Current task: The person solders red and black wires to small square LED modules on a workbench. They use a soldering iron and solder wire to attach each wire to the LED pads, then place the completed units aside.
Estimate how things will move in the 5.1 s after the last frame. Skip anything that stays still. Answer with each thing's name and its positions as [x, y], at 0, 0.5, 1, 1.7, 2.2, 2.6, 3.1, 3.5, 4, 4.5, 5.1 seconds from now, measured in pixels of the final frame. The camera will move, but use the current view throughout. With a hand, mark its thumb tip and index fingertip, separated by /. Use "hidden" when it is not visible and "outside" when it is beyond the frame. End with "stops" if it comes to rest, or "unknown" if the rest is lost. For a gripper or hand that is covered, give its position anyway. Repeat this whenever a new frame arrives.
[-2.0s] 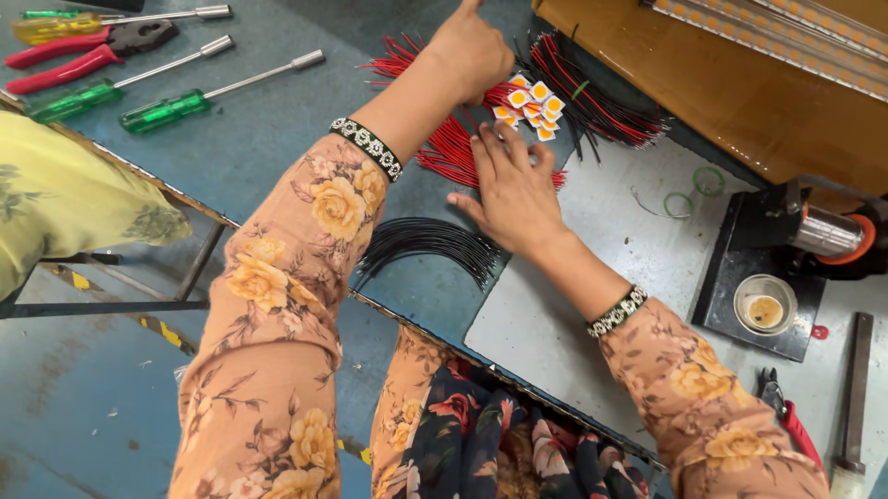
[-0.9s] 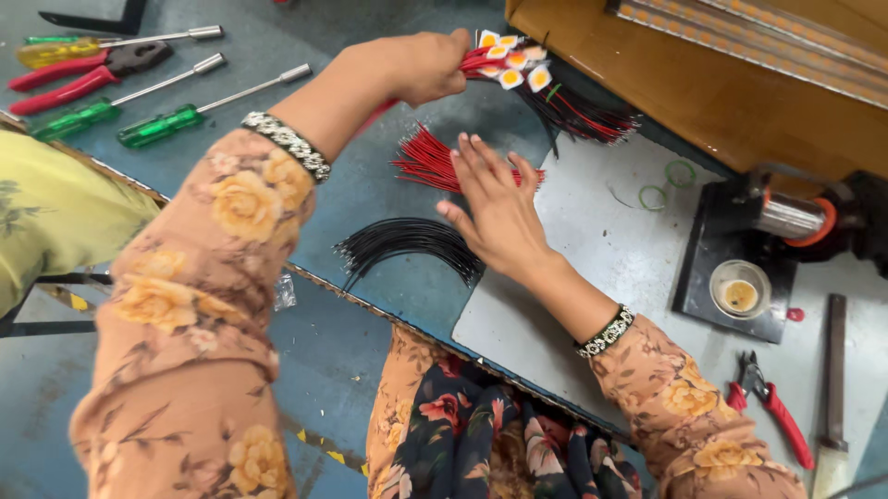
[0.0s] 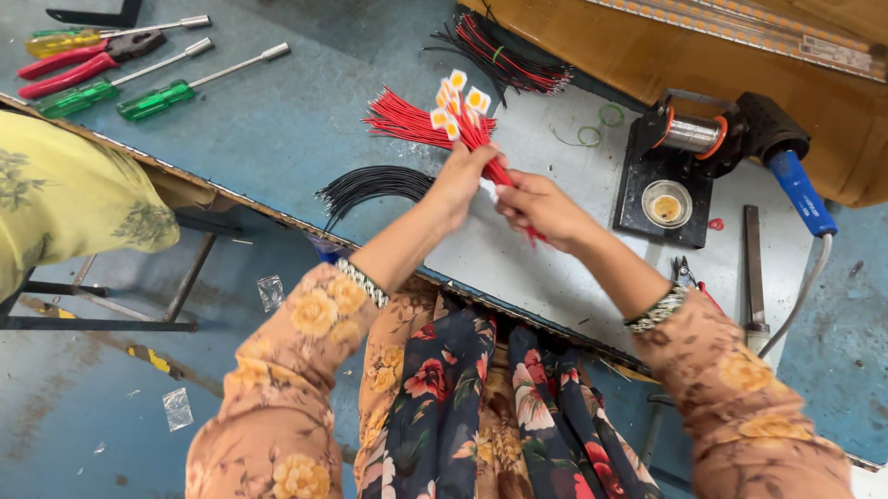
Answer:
bunch of LED modules with red wires: [475, 136] [563, 241] [580, 231] [586, 220] [587, 215] [592, 203] [592, 203] [592, 203] [584, 190] [586, 179] [586, 179]
square LED module with red wire: hidden hidden hidden hidden hidden [518, 251] [521, 253] [515, 271] stops
square LED module with red wire: hidden hidden hidden hidden hidden [523, 207] [514, 226] stops
left hand: [491, 149]/[490, 150] [561, 260]/[563, 251] [558, 273]/[572, 259] [552, 235]/[559, 220] [553, 215]/[562, 205] [498, 241]/[509, 217] [506, 238]/[515, 224] [524, 195]/[541, 174] [508, 192]/[535, 179] [517, 227]/[525, 206] [524, 210]/[522, 199]
right hand: [500, 191]/[499, 195] [609, 264]/[583, 263] [616, 260]/[614, 234] [617, 251]/[609, 238] [616, 242]/[608, 232] [592, 270]/[583, 255] [584, 265]/[581, 254] [591, 248]/[592, 233] [586, 241]/[574, 233] [588, 254]/[575, 246] [572, 227]/[567, 218]

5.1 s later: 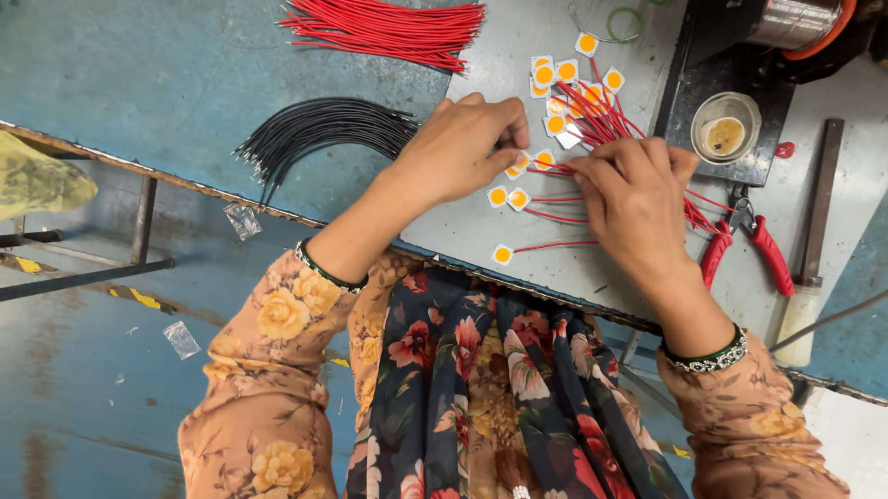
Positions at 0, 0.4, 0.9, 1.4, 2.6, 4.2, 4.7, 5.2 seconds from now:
small bunch of black wires: hidden hidden hidden hidden hidden hidden [492, 251] [488, 198]
square LED module with red wire: [502, 255] [502, 255] [502, 255] [502, 255] [502, 255] [502, 255] [509, 253] [505, 213]
left hand: [518, 157]/[515, 142] [509, 154]/[510, 143] [501, 168]/[527, 150] [524, 145]/[539, 115] [509, 158]/[526, 131] unknown
right hand: [580, 176]/[573, 165] [575, 165]/[577, 162] [574, 177]/[575, 172] [586, 166]/[590, 159] [856, 181]/[852, 184] unknown

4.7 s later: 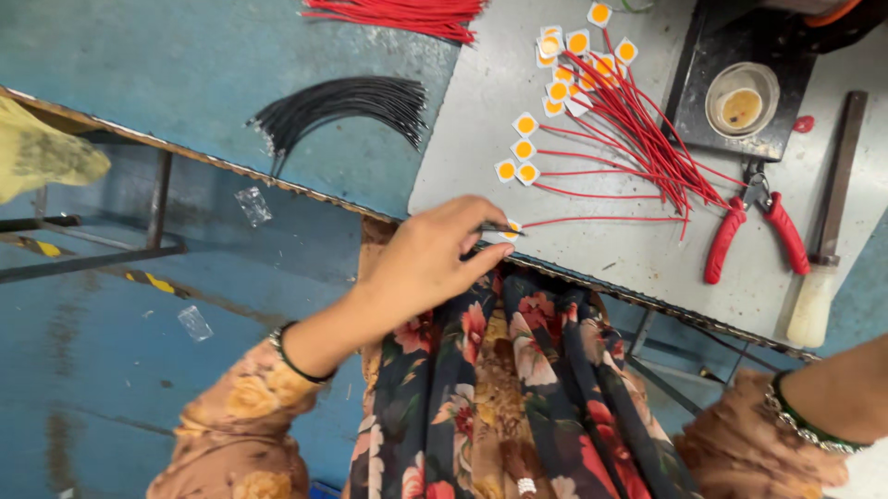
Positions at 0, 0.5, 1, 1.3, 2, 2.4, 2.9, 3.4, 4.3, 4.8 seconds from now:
blue-handled soldering iron: hidden hidden [712, 244] [704, 244] [683, 245] [681, 247] [618, 255] [611, 242] [577, 250] [539, 267]
small bunch of black wires: [493, 227] [490, 170] [451, 175] [448, 172] [445, 181] [454, 179] [460, 186] stops
square LED module with red wire: [511, 230] [508, 185] stops
left hand: [499, 245]/[495, 222] [493, 192]/[494, 170] [458, 180]/[452, 167] [462, 180]/[452, 171] [462, 182]/[453, 177] [467, 185]/[460, 174] [469, 193]/[455, 182] [464, 192]/[448, 184] stops

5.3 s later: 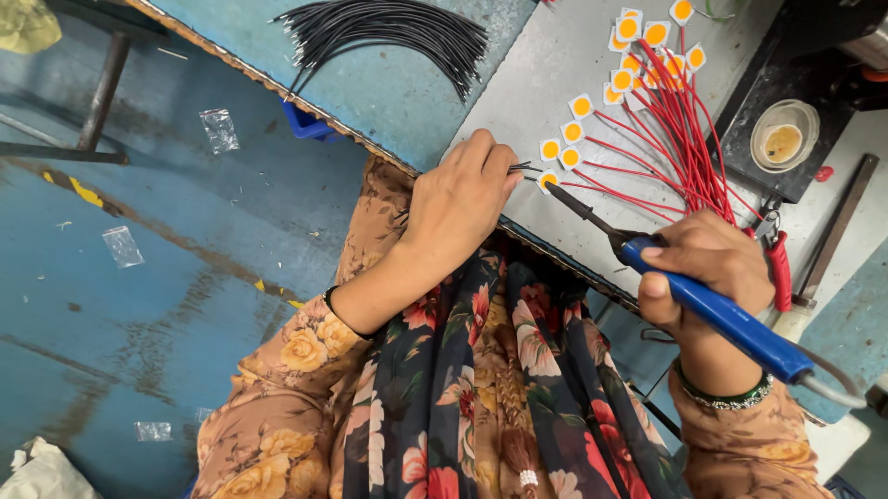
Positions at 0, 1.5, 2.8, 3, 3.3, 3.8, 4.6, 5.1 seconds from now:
blue-handled soldering iron: [652, 261] [648, 251] [649, 255] [646, 256] [656, 253] [739, 250] [753, 243] [754, 244]
small bunch of black wires: [518, 168] [518, 166] [517, 166] [517, 166] [519, 167] [529, 160] [544, 159] [542, 172]
square LED module with red wire: [548, 180] [548, 180] [548, 180] [548, 180] [548, 180] [556, 180] [554, 201] [554, 201]
left hand: [518, 181]/[503, 169] [521, 180]/[505, 168] [520, 180]/[503, 168] [520, 181]/[504, 168] [520, 180]/[508, 168] [520, 172]/[518, 163] [541, 161]/[538, 152] [529, 175]/[539, 163]
right hand: [641, 267]/[669, 252] [636, 255]/[663, 239] [633, 259]/[659, 245] [639, 257]/[666, 246] [655, 261]/[681, 245] [760, 270]/[782, 239] [776, 258]/[796, 233] [774, 260]/[794, 235]

